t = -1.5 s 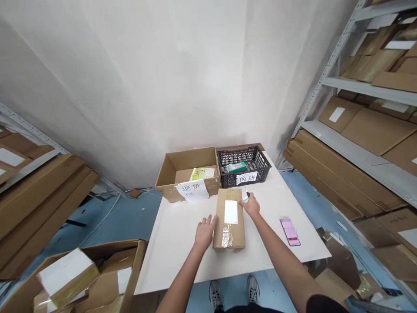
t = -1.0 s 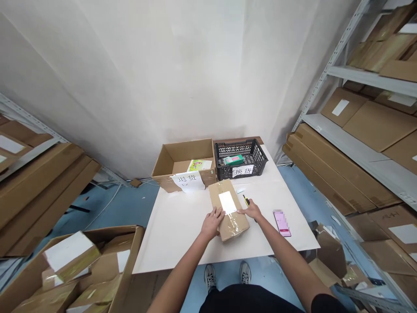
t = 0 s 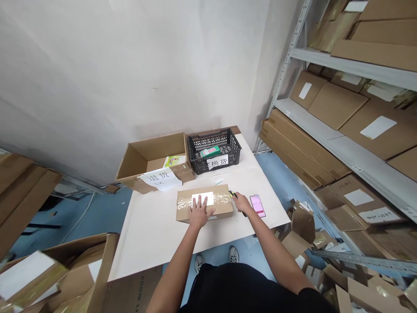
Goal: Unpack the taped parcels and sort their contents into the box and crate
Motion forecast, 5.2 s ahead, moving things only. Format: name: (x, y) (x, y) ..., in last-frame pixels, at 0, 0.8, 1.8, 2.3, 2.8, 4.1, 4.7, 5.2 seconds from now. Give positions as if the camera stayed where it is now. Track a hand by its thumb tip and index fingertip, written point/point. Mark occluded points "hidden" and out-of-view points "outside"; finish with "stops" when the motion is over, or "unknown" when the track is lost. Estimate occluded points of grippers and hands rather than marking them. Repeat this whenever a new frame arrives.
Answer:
medium taped cardboard parcel: (204, 203) hidden (191, 204) (190, 203) (190, 210) (192, 210) (197, 209) (190, 216)
right hand: (232, 196)/(233, 199) (234, 203)/(235, 205) (235, 205)/(239, 202) (203, 201)/(214, 192) (200, 194)/(215, 182) unknown

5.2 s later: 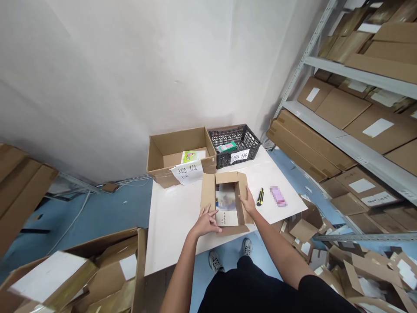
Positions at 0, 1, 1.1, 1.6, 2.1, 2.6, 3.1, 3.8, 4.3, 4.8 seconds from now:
medium taped cardboard parcel: (227, 203) (214, 207) (212, 208) (209, 207) (201, 206) (166, 211) (163, 215) stops
white book with colorful cover picture: (226, 207) (209, 210) (205, 211) (204, 215) (182, 195) (215, 188) (222, 196) (224, 194) (231, 186) (238, 170)
thin white packing sheet: hidden hidden hidden hidden hidden (234, 185) (245, 195) (245, 195) (245, 195) hidden
left hand: (222, 232)/(218, 228) (214, 239)/(212, 237) (210, 242)/(209, 240) (208, 240)/(207, 239) (191, 235)/(190, 236) (161, 243)/(162, 242) (177, 231)/(181, 219) unknown
right hand: (240, 195)/(246, 186) (212, 213)/(210, 195) (209, 213)/(206, 196) (204, 210)/(199, 202) (212, 181)/(211, 184) (229, 200)/(225, 198) (233, 216)/(232, 206) (238, 216)/(231, 205) (240, 198)/(238, 191) (259, 177)/(252, 168)

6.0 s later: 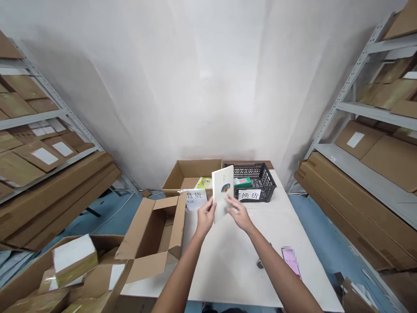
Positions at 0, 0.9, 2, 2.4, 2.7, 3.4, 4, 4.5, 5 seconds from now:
medium taped cardboard parcel: (156, 235) (156, 235) (156, 235) (157, 238) (161, 235) (238, 236) outside hidden hidden
white book with colorful cover picture: (223, 192) (207, 185) (211, 184) stops
thin white packing sheet: hidden hidden (225, 251) (173, 217) (159, 237) (232, 246) outside hidden hidden
left hand: (218, 204)/(216, 195) (192, 176)/(193, 171) (222, 257)/(224, 241) (153, 254)/(151, 248) (149, 279)/(149, 270) (216, 284)/(223, 284) outside (308, 311)/(319, 296) (136, 310)/(141, 285)
right hand: (228, 208)/(227, 198) (224, 185)/(225, 180) (227, 245)/(228, 239) (173, 224)/(172, 221) (159, 251)/(155, 248) (249, 300)/(247, 292) outside outside (158, 289)/(153, 270)

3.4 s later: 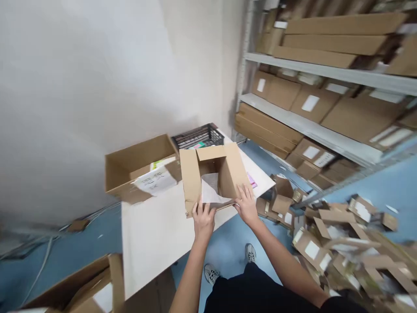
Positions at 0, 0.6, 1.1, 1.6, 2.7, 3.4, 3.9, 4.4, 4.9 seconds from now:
medium taped cardboard parcel: (213, 180) (322, 190) hidden hidden hidden hidden hidden hidden hidden
yellow and black utility knife: (235, 187) (235, 187) (235, 187) (235, 187) (235, 187) (235, 187) (235, 187) (234, 183) (220, 181)
thin white packing sheet: (212, 189) (327, 188) hidden hidden hidden hidden hidden hidden hidden
small taped parcel with white label: outside outside outside outside outside (161, 229) (191, 212) (195, 201) (198, 201)
left hand: (212, 213)/(217, 210) (307, 192)/(315, 188) (263, 186)/(265, 177) (157, 280)/(148, 265) outside (164, 244)/(148, 239) unknown
right hand: (235, 206)/(233, 203) (339, 213)/(340, 202) (283, 183)/(281, 174) (168, 252)/(154, 246) outside (175, 228)/(166, 208) (204, 208)/(199, 204) (234, 182)/(234, 178) (220, 185)/(221, 182)

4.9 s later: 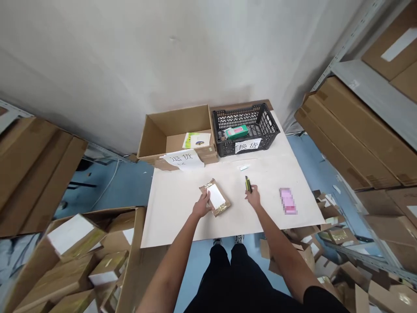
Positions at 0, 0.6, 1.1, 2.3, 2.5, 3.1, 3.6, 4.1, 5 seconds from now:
yellow and black utility knife: (248, 186) (219, 195) hidden (235, 195) (236, 198) (236, 190) (237, 192) (240, 187) (234, 201)
left hand: (212, 208)/(210, 190) (215, 209)/(209, 192) (215, 207)/(212, 192) (218, 206)/(219, 196) (219, 206)/(219, 196) (209, 202)/(210, 192) (214, 202)/(221, 189) (217, 207)/(216, 198) (217, 207)/(217, 197)
right hand: (247, 191)/(249, 186) (215, 208)/(215, 192) unknown

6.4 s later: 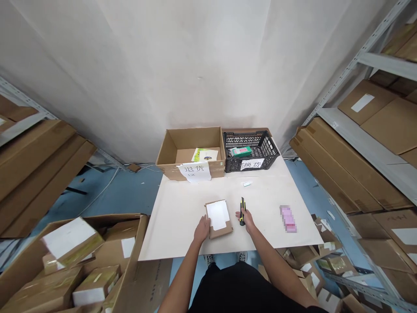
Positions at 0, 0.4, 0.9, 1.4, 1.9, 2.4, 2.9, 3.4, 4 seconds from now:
yellow and black utility knife: (242, 210) (235, 213) (221, 214) (214, 205) (220, 217) (235, 215) (240, 216) (236, 211) (236, 215)
small taped parcel with white label: (218, 217) (220, 211) (208, 213) (211, 211) (214, 211) (216, 210) (224, 210) stops
left hand: (211, 220)/(209, 215) (215, 218)/(209, 209) (200, 223)/(205, 206) (212, 222)/(209, 206) (211, 221)/(209, 207) (218, 220)/(213, 210) (219, 217)/(223, 207) stops
right hand: (240, 206)/(239, 211) (232, 210)/(233, 214) (218, 212)/(220, 216) (215, 210)/(212, 203) (218, 226)/(218, 219) (236, 221)/(237, 211) (241, 222)/(241, 211) (238, 218)/(237, 210) (239, 227)/(238, 217)

